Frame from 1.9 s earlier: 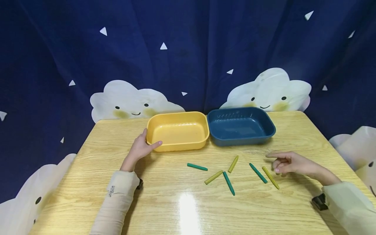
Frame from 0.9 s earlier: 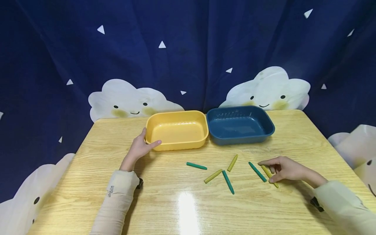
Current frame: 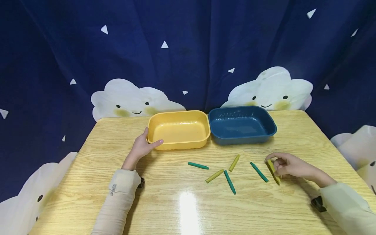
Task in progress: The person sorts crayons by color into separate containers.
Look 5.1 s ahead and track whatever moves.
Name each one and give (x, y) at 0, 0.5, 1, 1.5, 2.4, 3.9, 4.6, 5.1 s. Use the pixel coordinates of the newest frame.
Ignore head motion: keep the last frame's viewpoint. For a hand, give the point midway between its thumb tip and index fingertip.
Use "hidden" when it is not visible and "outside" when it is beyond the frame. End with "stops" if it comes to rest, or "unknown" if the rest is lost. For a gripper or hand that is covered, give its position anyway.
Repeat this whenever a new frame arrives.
yellow crayon: (274, 172) (273, 162) (266, 152) (260, 142) (242, 131) (219, 118) (206, 113) (194, 112)
right hand: (271, 167) (272, 156) (265, 145) (259, 135) (241, 124) (218, 112) (205, 108) (193, 108)

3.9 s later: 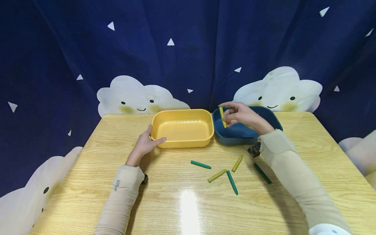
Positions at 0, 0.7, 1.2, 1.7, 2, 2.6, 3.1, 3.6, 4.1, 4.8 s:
yellow crayon: (223, 117) (210, 112) (198, 111) (189, 110) (184, 110) (174, 117) (175, 120) (167, 135) stops
right hand: (223, 111) (210, 107) (198, 107) (189, 107) (182, 107) (174, 115) (175, 117) (176, 118) (183, 114) (201, 122)

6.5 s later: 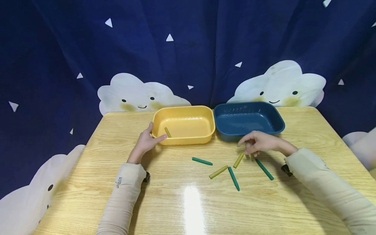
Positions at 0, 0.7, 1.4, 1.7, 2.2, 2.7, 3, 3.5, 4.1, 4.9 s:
yellow crayon: (239, 159) (240, 160) (238, 155) (235, 145) (228, 134) (217, 123) (209, 118) (195, 112) (183, 107) (171, 106)
right hand: (242, 149) (245, 157) (244, 149) (241, 140) (234, 128) (224, 116) (216, 111) (202, 104) (189, 101) (177, 101)

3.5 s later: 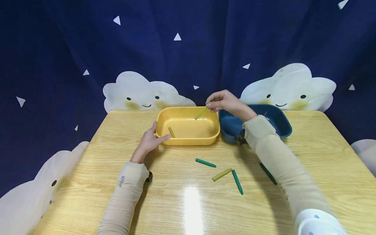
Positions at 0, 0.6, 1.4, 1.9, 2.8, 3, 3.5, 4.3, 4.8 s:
yellow crayon: (201, 113) (189, 108) (176, 106) (176, 118) (182, 131) stops
right hand: (208, 106) (195, 102) (183, 101) (183, 112) (187, 123) (184, 118) (183, 106) (197, 116) (208, 129)

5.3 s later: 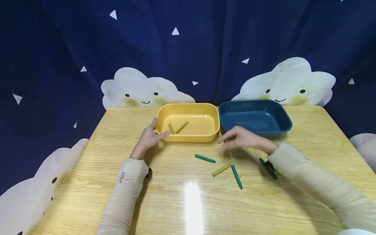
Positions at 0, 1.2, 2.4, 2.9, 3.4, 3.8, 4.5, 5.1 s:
yellow crayon: (222, 170) (221, 166) (216, 129) (207, 115) (195, 106) (187, 101) (178, 101) (178, 111)
right hand: (222, 145) (230, 161) (225, 122) (215, 107) (203, 98) (194, 94) (186, 94) (186, 106)

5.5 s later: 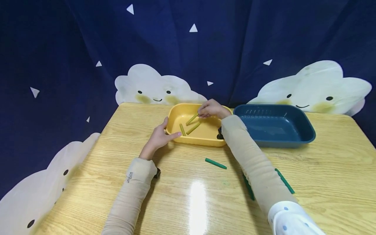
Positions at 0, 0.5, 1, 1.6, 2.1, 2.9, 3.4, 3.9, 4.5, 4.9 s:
left hand: (175, 124) (175, 125) (175, 125) (175, 124) (176, 125) (176, 125) (175, 124) (170, 126) (176, 132) (189, 137)
right hand: (200, 113) (201, 115) (201, 103) (201, 99) (211, 101) (250, 106) (283, 112) (302, 121) (317, 124) (314, 126)

